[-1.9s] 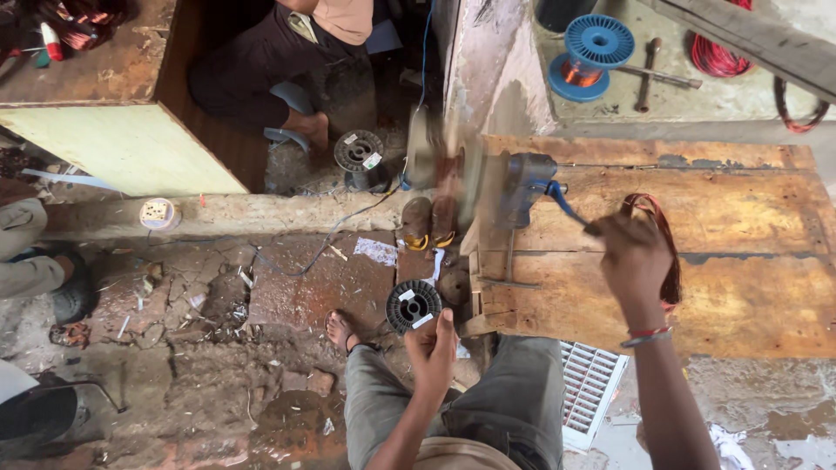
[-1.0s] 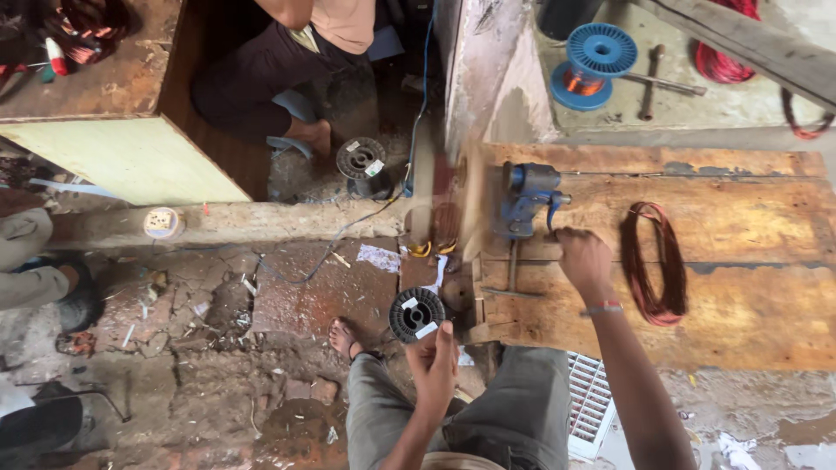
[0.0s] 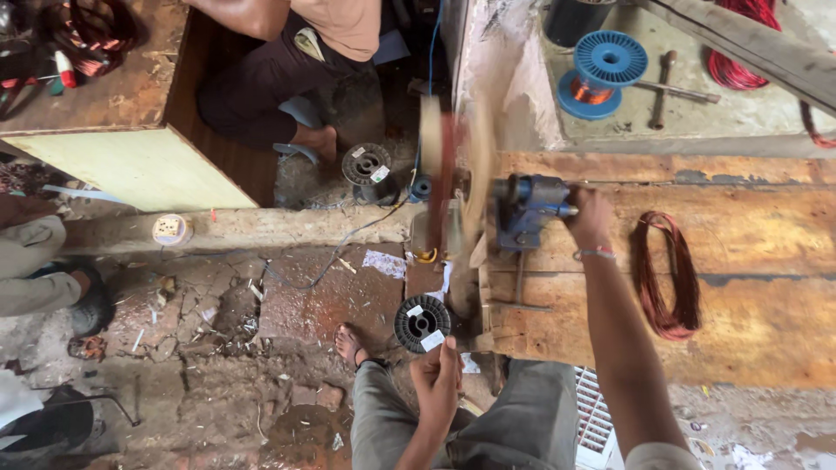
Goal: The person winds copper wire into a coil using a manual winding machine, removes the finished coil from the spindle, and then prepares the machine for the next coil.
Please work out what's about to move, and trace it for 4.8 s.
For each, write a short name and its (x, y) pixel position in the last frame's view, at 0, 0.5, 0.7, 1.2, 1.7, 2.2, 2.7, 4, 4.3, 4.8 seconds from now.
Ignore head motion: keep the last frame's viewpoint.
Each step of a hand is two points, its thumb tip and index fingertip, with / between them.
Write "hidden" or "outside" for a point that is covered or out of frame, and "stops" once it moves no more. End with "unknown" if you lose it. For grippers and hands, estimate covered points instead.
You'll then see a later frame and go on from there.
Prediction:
blue crank handle with black grip: (570, 209) (587, 256) (605, 204) (572, 207) (587, 258) (572, 162) (567, 267) (565, 226) (571, 245) (580, 284)
wooden winding frame with two pegs: (470, 183) (462, 192) (469, 207) (475, 185) (474, 208) (482, 196) (472, 211) (483, 205) (475, 201) (490, 192)
copper wire coil: (441, 180) (439, 191) (449, 209) (446, 180) (447, 201) (452, 197) (448, 215) (451, 204) stops
left hand: (448, 342)/(458, 373) (438, 353)/(448, 388) (442, 355)/(450, 386) (447, 346)/(455, 376) (441, 354)/(445, 390) (450, 348)/(454, 380) (449, 353)/(454, 385) (452, 278)/(454, 307) (428, 280)/(448, 274) (464, 212)/(468, 191)
right hand: (561, 206)/(564, 190) (625, 274)/(607, 256) (639, 206)/(627, 183) (561, 205)/(568, 194) (624, 275)/(607, 261) (583, 161)/(577, 154) (585, 286)/(576, 277) (560, 234)/(558, 226) (555, 253)/(552, 239) (507, 224)/(524, 202)

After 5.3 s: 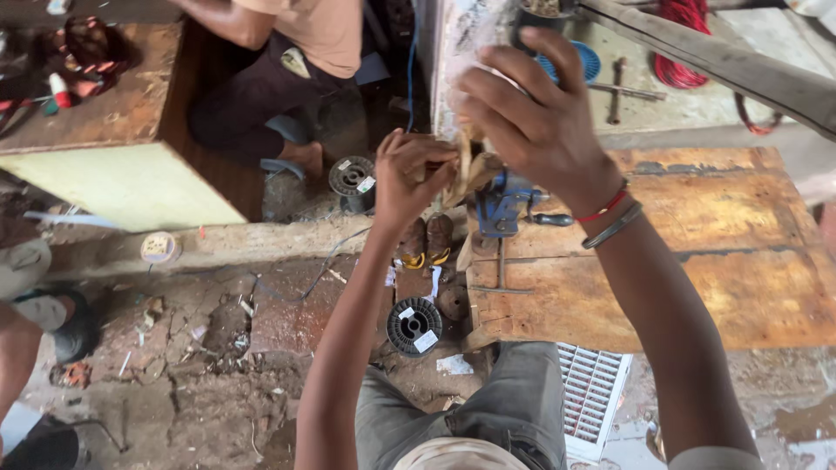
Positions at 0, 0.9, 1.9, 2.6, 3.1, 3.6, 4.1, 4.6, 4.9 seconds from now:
wooden winding frame with two pegs: (470, 167) hidden hidden (454, 186) (470, 194) (467, 185) (467, 185) (462, 172) (466, 142)
copper wire coil: (441, 167) hidden hidden (430, 195) (437, 194) (444, 193) (436, 176) (445, 171) (422, 175)
left hand: (450, 164)/(451, 153) (423, 164)/(423, 138) (417, 173)/(427, 165) (418, 186)/(424, 186) (445, 172)/(452, 215) (484, 307)/(470, 283) (419, 204)/(425, 206) (462, 145)/(457, 155) (458, 106)/(439, 126)
right hand: (474, 105)/(475, 107) (441, 158)/(457, 165) (446, 170)/(455, 172) (480, 255)/(491, 250) (511, 313)/(473, 324) (521, 264)/(518, 272) (500, 184)/(499, 183) (456, 259)/(452, 259) (424, 231)/(416, 234)

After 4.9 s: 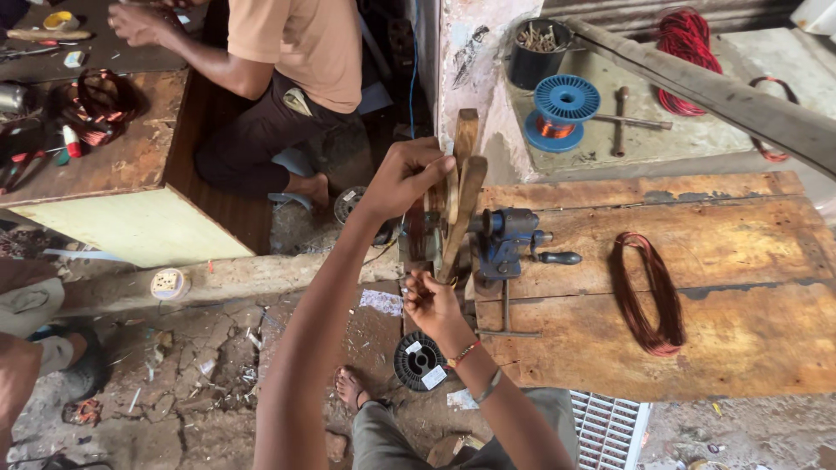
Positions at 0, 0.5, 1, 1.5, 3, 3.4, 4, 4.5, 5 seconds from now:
copper wire coil: (417, 228) (416, 211) (384, 234) (453, 381) (460, 401) (460, 392) (464, 398) (469, 376) (663, 246)
left hand: (451, 159)/(432, 177) (439, 135)/(427, 156) (347, 148)/(352, 186) (436, 333)/(439, 347) (432, 355)/(458, 345) (440, 367)/(454, 352) (435, 378)/(454, 368) (413, 350)/(409, 335) (446, 327)/(436, 294)
right hand: (425, 271)/(417, 274) (419, 257)/(407, 252) (409, 269)/(398, 265) (454, 346)/(454, 356) (472, 333)/(463, 340) (477, 348)/(475, 353) (474, 369)/(473, 378) (500, 394)/(499, 395) (718, 317)/(702, 307)

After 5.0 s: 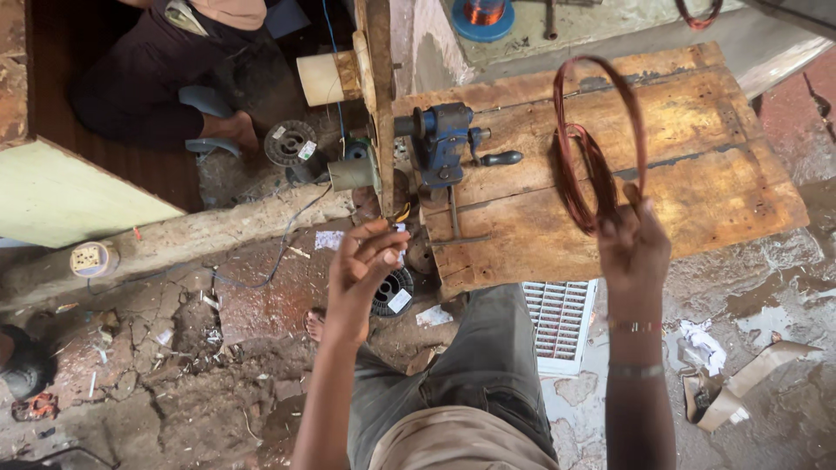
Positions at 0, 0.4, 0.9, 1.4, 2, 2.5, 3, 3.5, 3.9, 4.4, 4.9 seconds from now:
blue crank handle with black grip: (498, 158) (498, 158) (500, 176) (506, 183) (497, 111) (481, 114) (483, 183) (507, 123) (481, 80) (491, 179) (511, 110)
wooden winding frame with two pegs: (376, 107) (376, 107) (376, 107) (354, 123) (365, 117) (378, 144) (366, 143) (337, 110) (374, 128) (376, 140) (363, 133)
copper wire coil: (601, 137) (582, 170) stops
copper wire coil: hidden hidden hidden hidden hidden hidden (351, 147) (349, 134) (355, 142) (359, 143) (367, 157)
left hand: (397, 256)/(383, 226) (335, 199)/(301, 178) (360, 265)/(379, 268) (380, 302)/(402, 310) (388, 306)/(408, 328) (390, 303)/(408, 328) (385, 305)/(404, 329) (388, 307)/(405, 335) (390, 304)/(407, 331) (391, 305)/(409, 333) (386, 305)/(400, 335)
right hand: (656, 205)/(641, 198) (516, 261)/(519, 248) (477, 159)/(477, 173) (478, 151)/(487, 166) (501, 51)/(504, 60) (485, 105)/(482, 99) (484, 207)/(491, 192) (544, 128)/(529, 111) (495, 83)/(489, 75) (513, 193)/(502, 189) (548, 119)/(531, 102)

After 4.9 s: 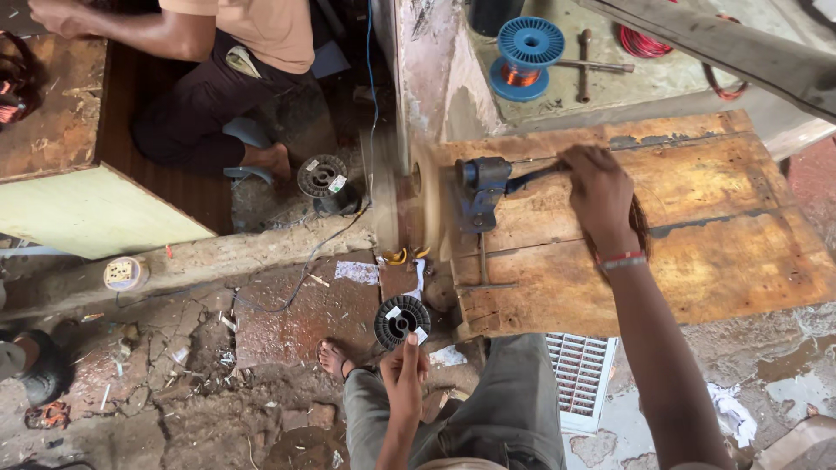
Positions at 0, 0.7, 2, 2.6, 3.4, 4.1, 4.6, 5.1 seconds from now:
blue crank handle with black grip: (549, 170) (515, 214) (514, 219) (548, 160) (520, 240) (517, 146) (518, 235) (542, 156)
copper wire coil: (402, 196) (390, 198) (393, 179) (398, 192) (395, 206) (402, 200) (393, 184) (401, 194)
right hand: (579, 173)/(563, 157) (522, 227)/(520, 218) (518, 234)/(524, 231) (569, 163)/(557, 142) (540, 253)/(529, 246) (526, 142)/(520, 134) (541, 248)/(526, 241) (564, 154)/(555, 139)

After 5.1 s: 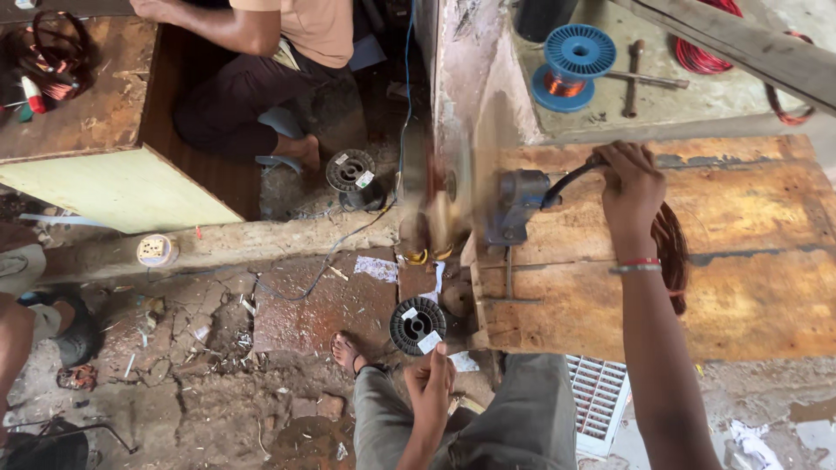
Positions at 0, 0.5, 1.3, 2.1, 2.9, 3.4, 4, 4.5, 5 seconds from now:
blue crank handle with black grip: (585, 167) (552, 206) (572, 153) (567, 250) (556, 198) (568, 244) (551, 170) (558, 248) (569, 154)
wooden winding frame with two pegs: (460, 202) (456, 188) (451, 183) (451, 192) (455, 182) (443, 194) (451, 182) (450, 197) (465, 203)
copper wire coil: (434, 196) (426, 186) (425, 181) (421, 184) (424, 183) (417, 191) (421, 179) (425, 191) (436, 198)
right hand: (610, 167)/(601, 149) (551, 213)/(546, 201) (598, 152)/(587, 134) (598, 260)/(576, 251) (557, 201)/(548, 185) (607, 260)/(587, 244) (561, 168)/(551, 159) (577, 266)/(570, 258) (586, 153)/(580, 139)

